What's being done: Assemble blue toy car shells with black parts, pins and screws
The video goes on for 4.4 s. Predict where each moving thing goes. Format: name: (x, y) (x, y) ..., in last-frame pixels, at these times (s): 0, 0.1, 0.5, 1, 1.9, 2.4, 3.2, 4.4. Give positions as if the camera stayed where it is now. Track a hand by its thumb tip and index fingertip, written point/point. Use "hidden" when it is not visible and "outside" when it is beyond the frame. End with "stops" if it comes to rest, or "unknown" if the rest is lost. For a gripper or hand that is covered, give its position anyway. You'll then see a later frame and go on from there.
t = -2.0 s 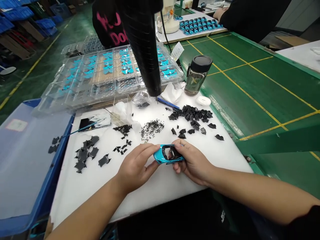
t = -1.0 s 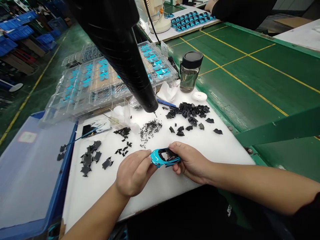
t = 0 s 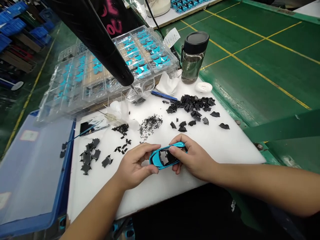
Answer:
left hand: (158, 170)/(161, 147) (158, 170)/(161, 146) (163, 174)/(161, 155) (165, 177)/(159, 162) (164, 178)/(160, 162) (164, 175)/(159, 165) (154, 166)/(158, 158) (154, 163)/(156, 165)
right hand: (169, 146)/(172, 147) (169, 146)/(172, 147) (169, 148)/(173, 148) (167, 154)/(169, 151) (167, 155)/(170, 152) (167, 154)/(170, 152) stops

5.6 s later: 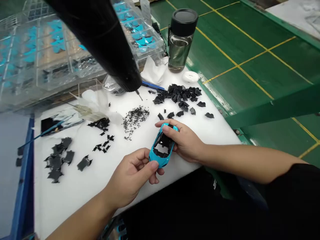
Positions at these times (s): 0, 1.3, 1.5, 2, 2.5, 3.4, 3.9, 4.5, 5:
blue toy car shell: (163, 145) (166, 150) (167, 151) (166, 151) (167, 151) (167, 159) (170, 162) (175, 165) (156, 154)
left hand: (157, 161)/(158, 165) (168, 170)/(167, 174) (169, 170)/(168, 173) (168, 168)/(167, 173) (169, 169)/(167, 173) (171, 194)/(179, 192) (173, 216)/(179, 192) (168, 176)/(171, 160) (154, 166)/(151, 150)
right hand: (161, 126)/(158, 126) (159, 130)/(153, 129) (160, 131)/(153, 129) (159, 134)/(154, 131) (160, 133)/(154, 131) (154, 136)/(145, 141) (155, 143)/(146, 148) (153, 135)/(146, 154) (165, 125)/(142, 156)

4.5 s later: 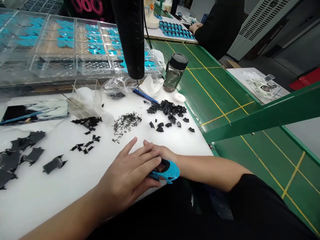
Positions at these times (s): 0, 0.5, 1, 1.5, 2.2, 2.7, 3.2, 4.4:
blue toy car shell: (161, 168) (146, 155) (144, 155) (134, 157) (135, 162) (136, 164) stops
left hand: (153, 178)/(160, 160) (143, 166)/(144, 148) (145, 171)/(143, 144) (140, 169)/(137, 145) (142, 176)/(139, 148) (143, 177)/(140, 150) (142, 178)/(138, 151) (142, 180)/(134, 154)
right hand: (143, 139)/(133, 157) (156, 131)/(132, 156) (162, 131)/(130, 160) (151, 165)/(149, 149) (151, 173)/(145, 159) (151, 177)/(146, 163) (150, 178)/(148, 159) (148, 179)/(148, 154)

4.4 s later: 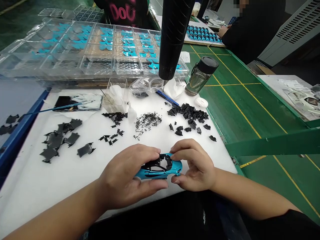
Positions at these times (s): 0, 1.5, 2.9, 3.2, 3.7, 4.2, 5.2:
blue toy car shell: (158, 167) (172, 166) (174, 179) (174, 179) (173, 180) (166, 174) (171, 174)
left hand: (164, 183)/(160, 155) (174, 202)/(163, 141) (173, 220)/(162, 146) (171, 217)/(159, 145) (172, 219)/(160, 145) (164, 211)/(158, 140) (163, 224)/(163, 142)
right hand: (171, 184)/(172, 158) (167, 144)/(157, 150) (172, 152)/(159, 156) (173, 152)/(160, 157) (173, 153)/(161, 158) (176, 153)/(166, 165) (188, 161)/(166, 155)

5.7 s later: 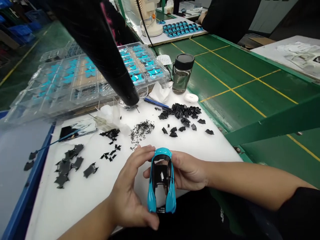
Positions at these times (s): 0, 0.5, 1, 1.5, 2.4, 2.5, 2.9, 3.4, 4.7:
blue toy car shell: (162, 181) (160, 186) (162, 184) (161, 181) (168, 184) stops
left hand: outside/(152, 154) (142, 217)/(160, 158) (144, 210)/(161, 158) (146, 203)/(160, 156) (156, 169)/(162, 162) (156, 170)/(162, 162) (157, 169)/(162, 162) (158, 168)/(163, 164) (158, 167)/(164, 162)
right hand: (174, 155)/(149, 162) (167, 155)/(150, 176) (166, 152)/(152, 178) (166, 150)/(152, 174) (160, 157)/(158, 198) (159, 157)/(159, 203) (158, 158)/(160, 201) (157, 158)/(159, 201) (164, 153)/(155, 204)

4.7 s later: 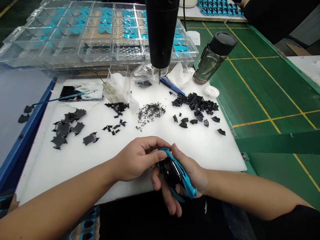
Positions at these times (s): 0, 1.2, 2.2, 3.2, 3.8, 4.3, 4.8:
blue toy car shell: (177, 173) (171, 174) (176, 171) (167, 174) (172, 174) (170, 170) (174, 160)
left hand: (168, 153)/(173, 150) (159, 137)/(172, 140) (153, 138)/(170, 141) (160, 145)/(167, 139) (160, 145)/(167, 137) (161, 150)/(173, 144) (163, 149)/(168, 147)
right hand: (171, 141)/(157, 188) (174, 143)/(154, 158) (174, 143)/(155, 155) (182, 146)/(156, 169) (176, 140)/(153, 174) (181, 146)/(156, 163) (179, 135)/(158, 160)

